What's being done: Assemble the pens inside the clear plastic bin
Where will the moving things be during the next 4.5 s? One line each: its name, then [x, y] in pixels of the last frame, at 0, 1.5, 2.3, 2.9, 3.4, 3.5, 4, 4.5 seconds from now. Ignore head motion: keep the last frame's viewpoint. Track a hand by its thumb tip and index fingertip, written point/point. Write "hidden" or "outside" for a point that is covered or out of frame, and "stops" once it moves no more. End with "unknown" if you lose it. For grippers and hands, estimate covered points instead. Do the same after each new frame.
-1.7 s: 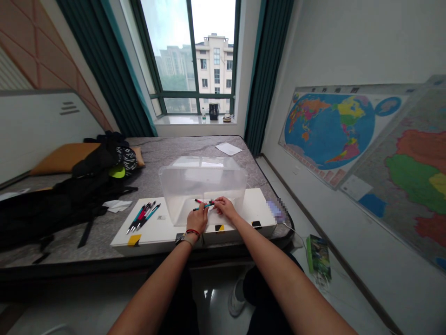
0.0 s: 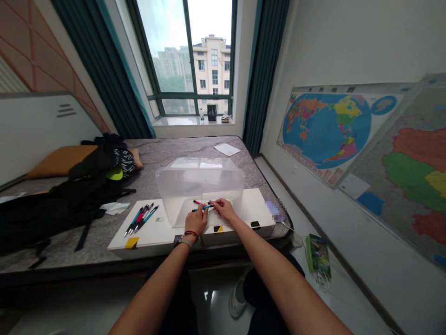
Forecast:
right hand: [213, 203]/[215, 204] [218, 200]/[218, 199] [219, 204]/[221, 193] [213, 204]/[213, 207] [212, 204]/[210, 202] [214, 203]/[212, 200] [215, 203]/[214, 197] [215, 204]/[214, 205]

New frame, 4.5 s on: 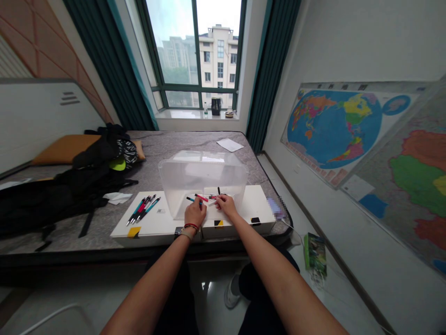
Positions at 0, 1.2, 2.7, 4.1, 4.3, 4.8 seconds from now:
teal pen: [195, 201] [194, 201] [197, 199] [205, 200] stops

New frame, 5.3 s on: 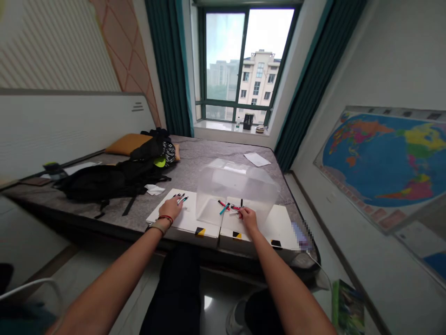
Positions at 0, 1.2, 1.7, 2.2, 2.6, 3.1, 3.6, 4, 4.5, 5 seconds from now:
teal pen: hidden hidden [135, 198] [147, 195] [158, 193] [184, 202] [228, 213] [231, 211] stops
teal pen: [180, 201] [186, 207] [178, 200] [171, 192] [166, 186] [189, 209] stops
left hand: [182, 202]/[181, 199] [184, 208]/[183, 205] [144, 200]/[140, 202] [155, 215]/[153, 216] [166, 195]/[160, 194] [189, 202]/[185, 201] [231, 216]/[232, 212] [229, 215]/[232, 210] [224, 211]/[224, 208] [225, 210]/[224, 213]

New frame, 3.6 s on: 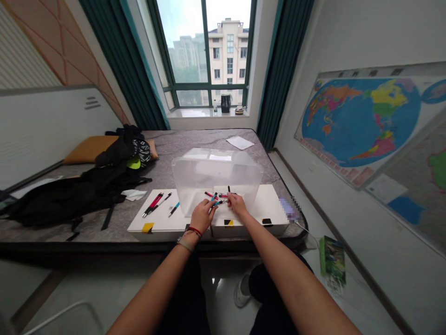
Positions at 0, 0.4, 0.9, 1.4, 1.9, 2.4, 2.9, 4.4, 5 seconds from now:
teal pen: [215, 204] [218, 201] [217, 200] [218, 201] [217, 197] [215, 200] [214, 200] [211, 196] [209, 196]
left hand: [217, 207]/[218, 202] [216, 206]/[219, 200] [210, 202]/[210, 200] [211, 202]/[212, 204] [208, 200]/[208, 203] [204, 198]/[203, 208] [205, 198]/[205, 207] [202, 197]/[202, 203] [199, 194]/[200, 199]
right hand: [228, 193]/[227, 202] [224, 196]/[226, 205] [228, 194]/[228, 203] [229, 192]/[228, 200] [228, 192]/[228, 199] [225, 197]/[226, 198] [226, 196]/[227, 196] [226, 197]/[227, 191] [228, 197]/[227, 197]

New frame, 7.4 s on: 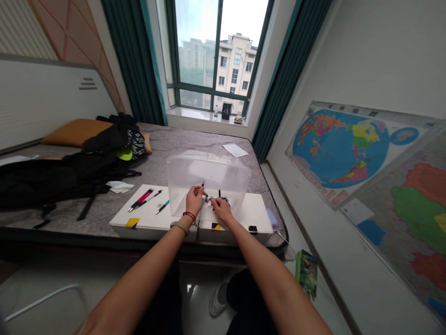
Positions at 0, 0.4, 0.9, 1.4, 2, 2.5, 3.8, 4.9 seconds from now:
teal pen: [204, 194] [196, 188] [186, 178] [204, 189] [198, 199] [202, 206] [199, 210] [198, 221]
left hand: [203, 189]/[202, 191] [193, 178]/[195, 182] [186, 174]/[186, 176] [198, 175]/[204, 178] [202, 199]/[202, 196] [205, 211]/[206, 208] [198, 210]/[203, 203] [199, 210]/[203, 206]

